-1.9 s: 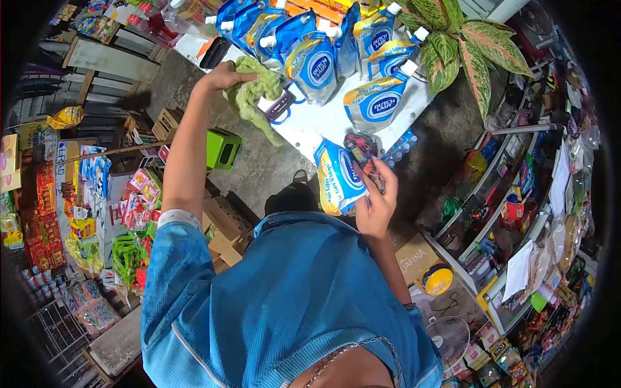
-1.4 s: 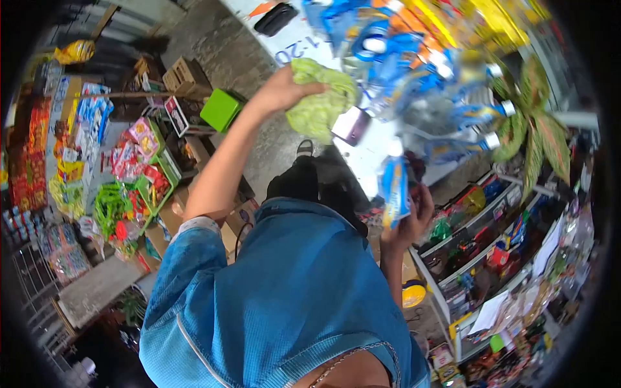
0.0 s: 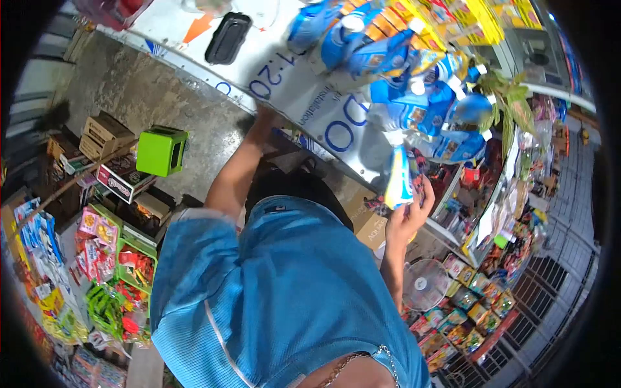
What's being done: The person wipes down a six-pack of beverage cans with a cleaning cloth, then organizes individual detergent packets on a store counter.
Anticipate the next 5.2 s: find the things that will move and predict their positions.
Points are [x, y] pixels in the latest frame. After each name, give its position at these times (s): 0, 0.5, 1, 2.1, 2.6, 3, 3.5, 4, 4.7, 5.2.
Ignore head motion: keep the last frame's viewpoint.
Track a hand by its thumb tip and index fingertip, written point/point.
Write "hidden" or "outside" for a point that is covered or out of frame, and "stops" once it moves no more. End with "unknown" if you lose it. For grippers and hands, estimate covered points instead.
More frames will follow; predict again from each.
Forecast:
dark multicolored patterned cloth: [416, 173] [406, 156] [419, 157] [387, 158] [420, 195] [455, 208] [466, 213] [453, 242] [478, 189] [495, 217]
blue Dutch Lady spout pouch: [399, 177] [364, 158] [385, 161] [366, 187] [417, 198] [452, 201] [441, 202] [440, 204] [476, 149] [476, 149]
blue Dutch Lady spout pouch: [456, 145] [456, 145] [456, 145] [456, 145] [456, 145] [456, 145] [456, 145] [456, 145] [454, 143] [461, 109]
blue Dutch Lady spout pouch: [456, 106] [456, 106] [456, 106] [456, 106] [456, 106] [456, 106] [459, 102] [492, 126] [410, 180] [387, 156]
left hand: [275, 86]/[272, 75] [360, 156]/[361, 142] [401, 158]/[395, 150] [377, 203]/[388, 203] [427, 207]/[439, 210] [458, 206]/[470, 202] [483, 125]/[479, 108] [528, 153]/[527, 144] [468, 209]/[467, 209] [427, 181]/[425, 179]
right hand: [403, 196]/[408, 180] [390, 191]/[392, 170] [396, 191]/[413, 172] [387, 183]/[387, 170] [425, 201]/[428, 190] [462, 216]/[469, 206] [471, 221]/[478, 213] [450, 223]/[464, 204] [477, 152]/[481, 143] [494, 190]/[502, 166]

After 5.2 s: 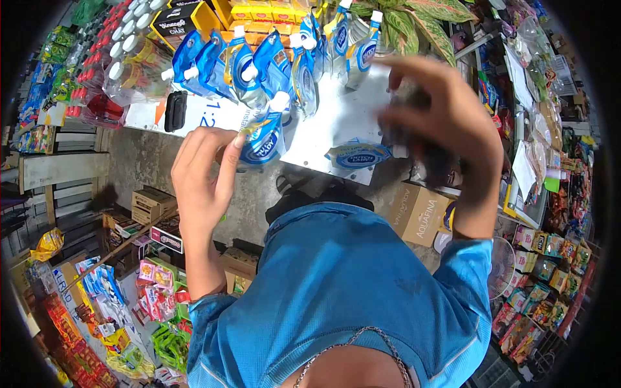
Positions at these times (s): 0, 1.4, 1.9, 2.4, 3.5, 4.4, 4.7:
dark multicolored patterned cloth: [422, 131] [350, 141] [352, 118] [368, 154] [357, 116] [403, 146] [404, 145]
blue Dutch Lady spout pouch: [260, 138] [330, 135] [320, 129] [338, 141] [323, 148] [369, 114] [391, 118]
left hand: [238, 139]/[235, 139] [326, 127]/[319, 136] [322, 131]/[315, 127] [343, 141]/[345, 128] [317, 156]/[334, 144] [381, 115]/[374, 111] [404, 118]/[388, 113]
right hand: [386, 98]/[374, 65] [349, 155]/[350, 129] [344, 154]/[347, 120] [378, 158]/[372, 134] [355, 163]/[350, 129] [421, 158]/[415, 135] [422, 157]/[416, 134]

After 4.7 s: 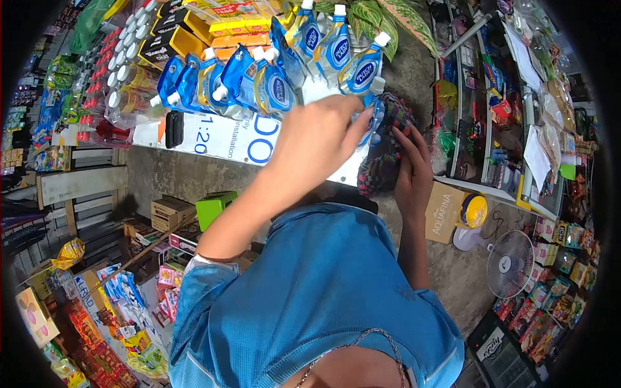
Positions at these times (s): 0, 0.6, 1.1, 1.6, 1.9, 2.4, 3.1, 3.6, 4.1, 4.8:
dark multicolored patterned cloth: [386, 144] [389, 146] [394, 143] [352, 170] [276, 128] [243, 129] [239, 142] [235, 148] [249, 181] [225, 186]
blue Dutch Lady spout pouch: [370, 116] [354, 126] stops
blue Dutch Lady spout pouch: [307, 36] [310, 39] [195, 27] [252, 160] [235, 142] [214, 132] [215, 144] [214, 156] [236, 164] [237, 162]
left hand: [367, 116]/[352, 113] [300, 26]/[287, 26] unknown
right hand: [408, 154]/[398, 130] [410, 158]/[402, 133] [421, 157]/[415, 131] [324, 232]/[342, 204] [256, 167]/[264, 141] [224, 158]/[218, 140] [239, 161]/[236, 144] [240, 164]/[235, 147] [256, 172]/[264, 154] [230, 185]/[242, 173]

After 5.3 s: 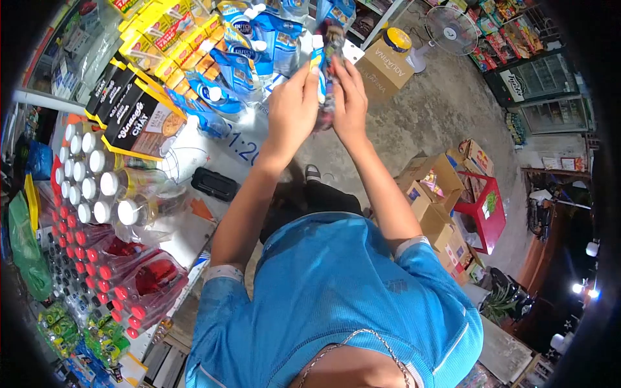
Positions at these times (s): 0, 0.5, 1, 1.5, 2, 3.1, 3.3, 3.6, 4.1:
dark multicolored patterned cloth: [330, 68] [338, 102] [329, 65] [280, 100] [322, 81] [377, 61] [373, 30] [362, 31] [331, 71]
blue Dutch Lady spout pouch: [337, 12] [337, 12] [337, 12] [337, 12] [337, 12] [337, 12] [340, 2] outside [334, 1]
blue Dutch Lady spout pouch: [318, 70] [337, 64] [316, 79] [274, 114] [280, 91] [332, 26] [317, 15] [317, 15] [299, 9]
left hand: [319, 72]/[316, 64] [328, 60]/[330, 49] [312, 96]/[315, 91] [278, 121]/[276, 120] [292, 121]/[289, 120] [343, 70]/[337, 54] [324, 78]/[317, 61] [315, 86]/[309, 72] [316, 89]/[312, 75]
right hand: [337, 84]/[334, 61] [348, 94]/[346, 72] [352, 71]/[336, 55] [296, 100]/[277, 92] [337, 86]/[319, 78] [341, 12]/[347, 12] outside outside [293, 32]/[304, 26]

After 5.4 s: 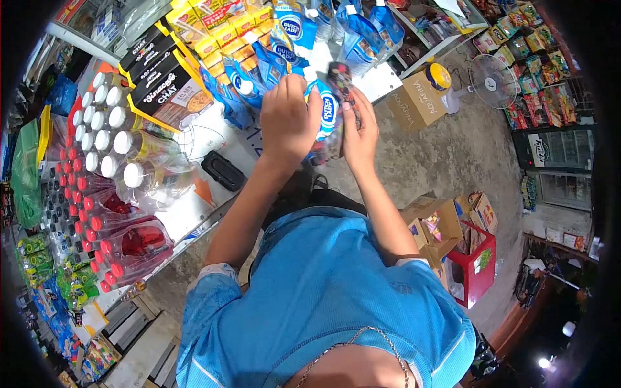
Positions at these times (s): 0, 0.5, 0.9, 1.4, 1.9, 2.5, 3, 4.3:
dark multicolored patterned cloth: [339, 92] [324, 73] [332, 78] [331, 82] [342, 118] [354, 131] [329, 181] [330, 123]
blue Dutch Lady spout pouch: [321, 112] [308, 87] [329, 130] [326, 129] [325, 114] [339, 111] [330, 104] [323, 112]
left hand: [315, 92]/[304, 82] [319, 97]/[320, 72] [325, 92]/[326, 73] [326, 85]/[329, 66] [323, 95]/[328, 58] [343, 105]/[363, 105] [323, 85]/[332, 85] [318, 101]/[334, 85]
right hand: [344, 107]/[348, 92] [328, 110]/[332, 87] [342, 109]/[342, 92] [338, 121]/[334, 100] [348, 123]/[349, 104] [378, 123]/[378, 110] [340, 170]/[332, 156] [341, 114]/[334, 100]

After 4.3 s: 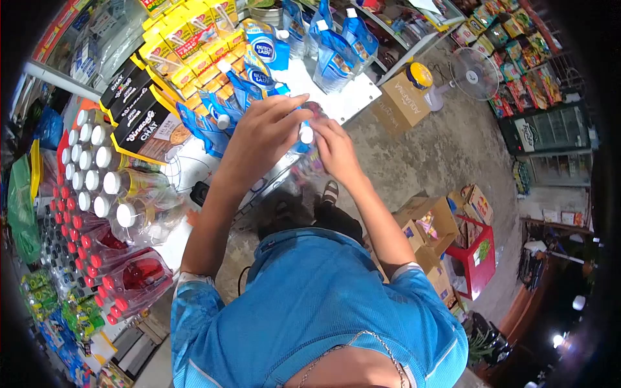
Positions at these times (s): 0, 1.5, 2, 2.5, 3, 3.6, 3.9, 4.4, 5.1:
dark multicolored patterned cloth: [310, 145] [350, 150] [357, 157] [317, 120] [287, 126] [281, 102] [288, 104] [298, 106] [323, 150]
blue Dutch Lady spout pouch: [302, 136] [320, 72] stops
blue Dutch Lady spout pouch: [266, 47] [272, 51] [308, 50] [298, 124] [269, 128] [263, 103] [260, 123] [264, 124] [295, 183]
left hand: [294, 129]/[308, 112] [278, 17]/[252, 28] [266, 12]/[254, 26] [293, 125]/[286, 122] [265, 142]/[258, 111] [280, 151]/[265, 108] [278, 150]/[271, 108] [295, 153]/[273, 106] [298, 166]/[299, 165]
right hand: [320, 135]/[312, 121] [361, 132]/[351, 122] [372, 139]/[362, 127] [333, 123]/[327, 96] [288, 144]/[290, 119] [295, 147]/[290, 119] [307, 154]/[302, 133] [294, 152]/[290, 129] [335, 161]/[331, 135]

